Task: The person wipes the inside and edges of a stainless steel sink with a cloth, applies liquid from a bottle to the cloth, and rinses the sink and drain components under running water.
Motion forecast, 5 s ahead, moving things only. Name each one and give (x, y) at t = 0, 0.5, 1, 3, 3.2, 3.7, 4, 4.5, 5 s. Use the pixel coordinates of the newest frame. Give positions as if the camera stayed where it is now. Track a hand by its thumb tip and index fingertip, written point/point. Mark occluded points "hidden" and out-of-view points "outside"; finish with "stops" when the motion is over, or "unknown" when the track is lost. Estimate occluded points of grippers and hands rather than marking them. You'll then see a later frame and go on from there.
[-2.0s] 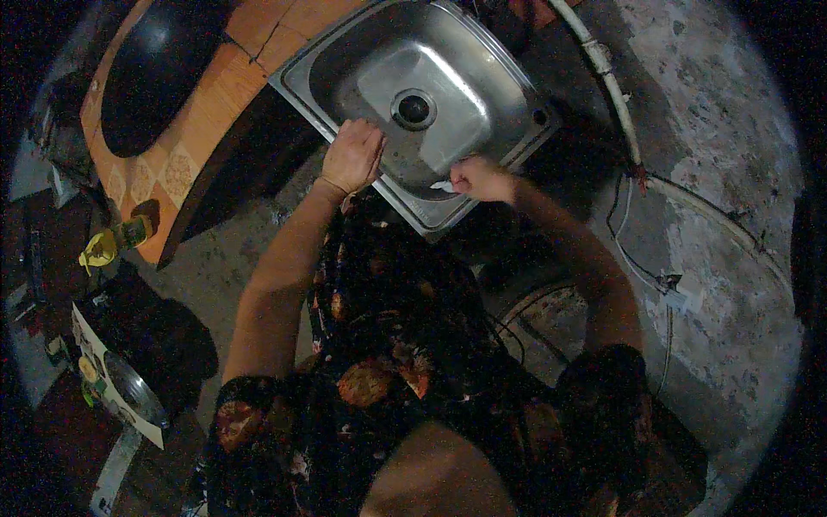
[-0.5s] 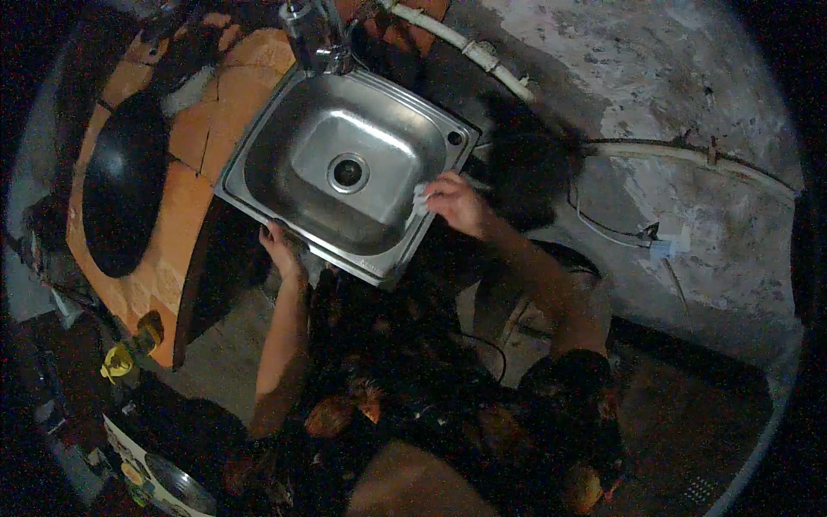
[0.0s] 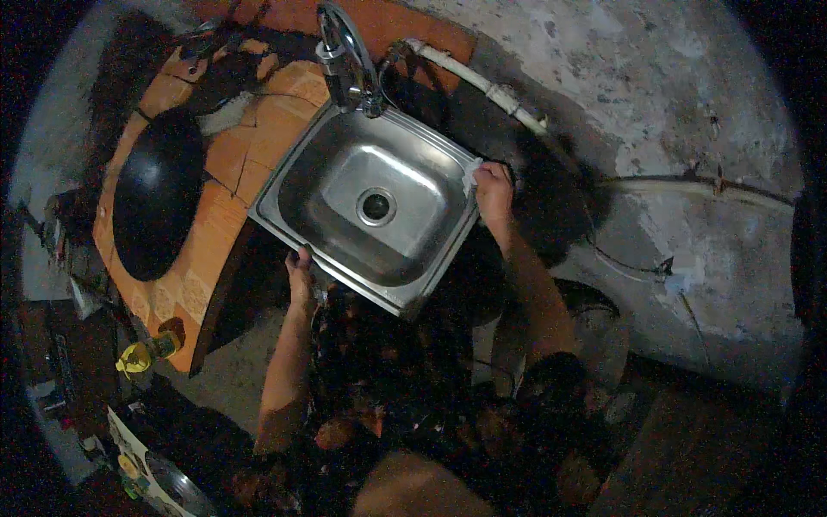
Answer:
white cloth: (472, 174) (403, 149) (340, 130) (406, 181) (398, 167) (362, 123) (307, 159) (318, 236) (358, 268)
left hand: (308, 243)/(301, 243) (310, 255)/(299, 250) (318, 253)/(290, 235) (314, 249)/(292, 250) (315, 249)/(297, 248) (317, 258)/(296, 253) (318, 259)/(290, 256) (315, 256)/(289, 250) (312, 257)/(296, 255)
right hand: (486, 178)/(482, 173) (411, 134)/(412, 127) (340, 132)/(341, 128) (403, 170)/(398, 169) (409, 154)/(405, 152) (360, 126)/(369, 113) (310, 171)/(306, 157) (324, 252)/(321, 247) (361, 274)/(365, 275)

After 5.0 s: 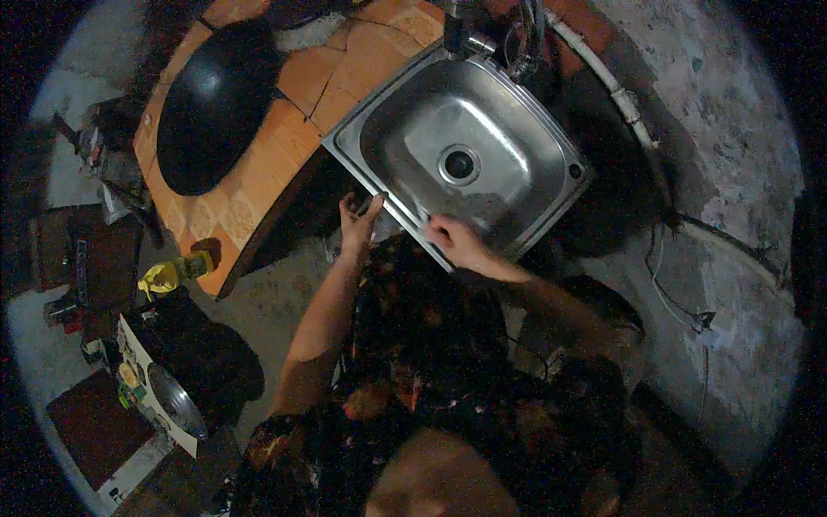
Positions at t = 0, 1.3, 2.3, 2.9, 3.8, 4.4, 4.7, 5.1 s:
white cloth: (428, 224) (402, 173) (419, 132) (404, 152) (434, 234) (531, 168) (510, 151) (481, 129)
right hand: (430, 231)/(433, 232) (400, 184)/(392, 173) (428, 145)/(427, 137) (407, 167)/(404, 155) (441, 254)/(440, 248) (516, 181)/(519, 179) (421, 200)/(419, 189) (495, 178)/(498, 177)

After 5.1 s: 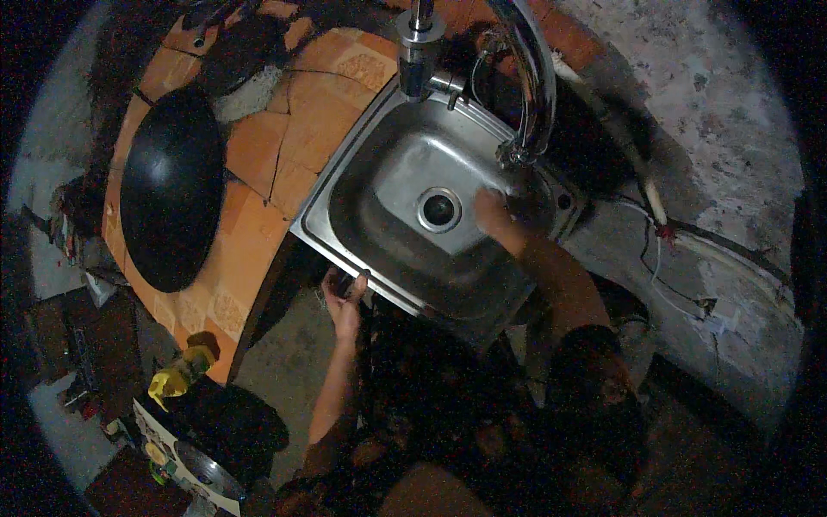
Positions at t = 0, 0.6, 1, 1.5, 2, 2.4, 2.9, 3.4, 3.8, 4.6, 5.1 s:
white cloth: (454, 159) (409, 137) (455, 253) (433, 114) (443, 118) (445, 132) (463, 177) (463, 181) (464, 182) (465, 156) (458, 168)
left hand: (362, 279)/(336, 268) (362, 279)/(335, 266) (362, 275)/(337, 263) (360, 272)/(326, 263) (405, 230)/(409, 230) (407, 202)/(427, 211) (425, 160)/(442, 160) (434, 157)/(447, 160) (464, 162)/(472, 163) (471, 171)/(468, 159) (437, 157)/(444, 154)
right hand: (476, 207)/(479, 205) (417, 156)/(415, 145) (451, 229)/(453, 229) (442, 101)/(442, 104) (446, 100)/(441, 106) (452, 117)/(443, 119) (498, 171)/(485, 166) (481, 170)/(476, 164) (493, 162)/(482, 163) (477, 144)/(456, 142) (483, 162)/(471, 159)

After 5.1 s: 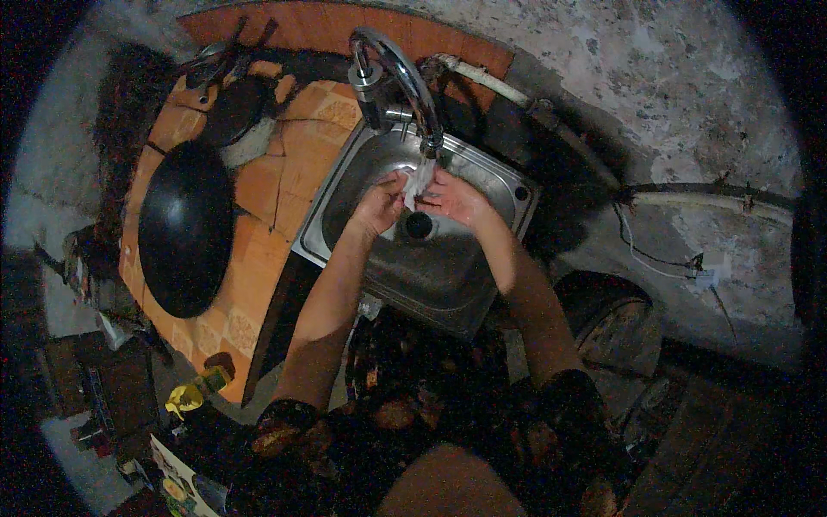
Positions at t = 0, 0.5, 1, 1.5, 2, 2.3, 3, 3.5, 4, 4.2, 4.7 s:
white cloth: (417, 184) (413, 193) (421, 191) (418, 190) (415, 190) (423, 194) (419, 184) (430, 193) (415, 192) (414, 196) (395, 206)
left hand: (397, 177)/(403, 173) (390, 178)/(395, 177) (390, 173)/(407, 176) (412, 174)/(426, 176) (398, 173)/(411, 178) (404, 172)/(427, 176) (418, 175)/(434, 176) (417, 176)/(434, 184) (421, 170)/(426, 172) (407, 165)/(412, 169) (405, 182)/(422, 182)
right hand: (437, 173)/(430, 175) (427, 192)/(426, 184) (444, 171)/(444, 167) (402, 186)/(406, 183) (427, 165)/(419, 169) (453, 160)/(442, 165) (424, 181)/(429, 182) (420, 179)/(425, 184) (448, 172)/(428, 172) (443, 171)/(414, 170) (391, 204)/(391, 193)

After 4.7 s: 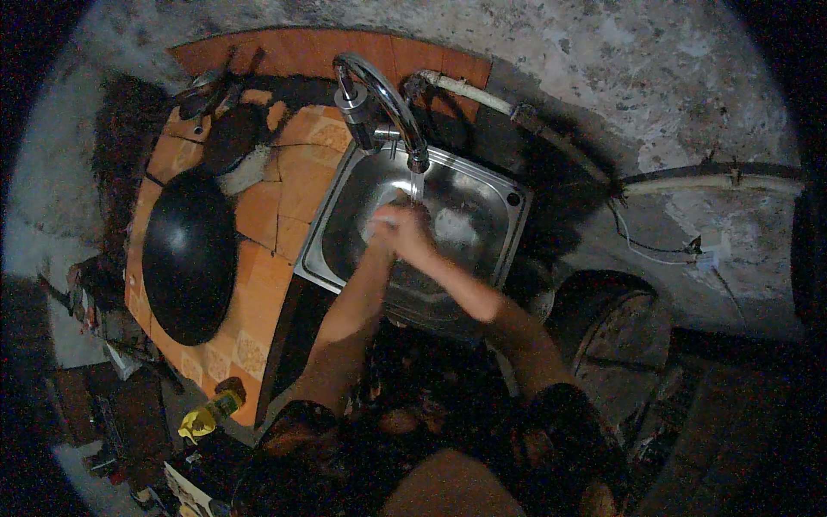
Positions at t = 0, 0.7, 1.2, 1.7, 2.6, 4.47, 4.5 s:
white cloth: (389, 222) (414, 206) (418, 193) (388, 154) (494, 185) (418, 197) (411, 196)
left hand: (397, 198)/(414, 197) (394, 193)/(402, 198) (410, 183)/(423, 189) (392, 206)/(397, 208) (440, 175)/(446, 182) (391, 280)/(383, 266) (380, 283)/(371, 270)
right hand: (385, 221)/(384, 211) (421, 188)/(423, 195) (416, 187)/(415, 198) (418, 152)/(410, 150) (497, 182)/(505, 177) (413, 198)/(414, 192) (410, 193)/(411, 187)

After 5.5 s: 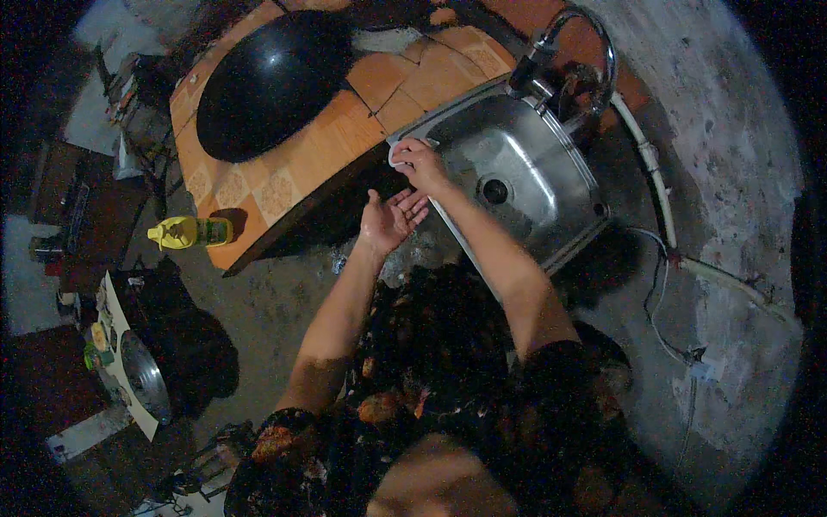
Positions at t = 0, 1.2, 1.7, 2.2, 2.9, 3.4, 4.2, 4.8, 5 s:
white cloth: (398, 156) (462, 128) (455, 225) (522, 276) (578, 195) (506, 138) (503, 159) (524, 195) (483, 145)
left hand: (373, 189)/(413, 189) (399, 201)/(423, 208) (394, 197)/(429, 207) (396, 193)/(424, 201) (394, 198)/(408, 209) (401, 198)/(410, 207) (422, 202)/(419, 202) (416, 211)/(409, 214) (417, 205)/(410, 206)
right hand: (399, 168)/(397, 163) (468, 115)/(462, 113) (455, 234)/(451, 226) (527, 291)/(523, 289) (597, 199)/(594, 193) (537, 134)/(530, 130) (490, 160)/(493, 149) (524, 201)/(523, 199) (480, 155)/(481, 153)

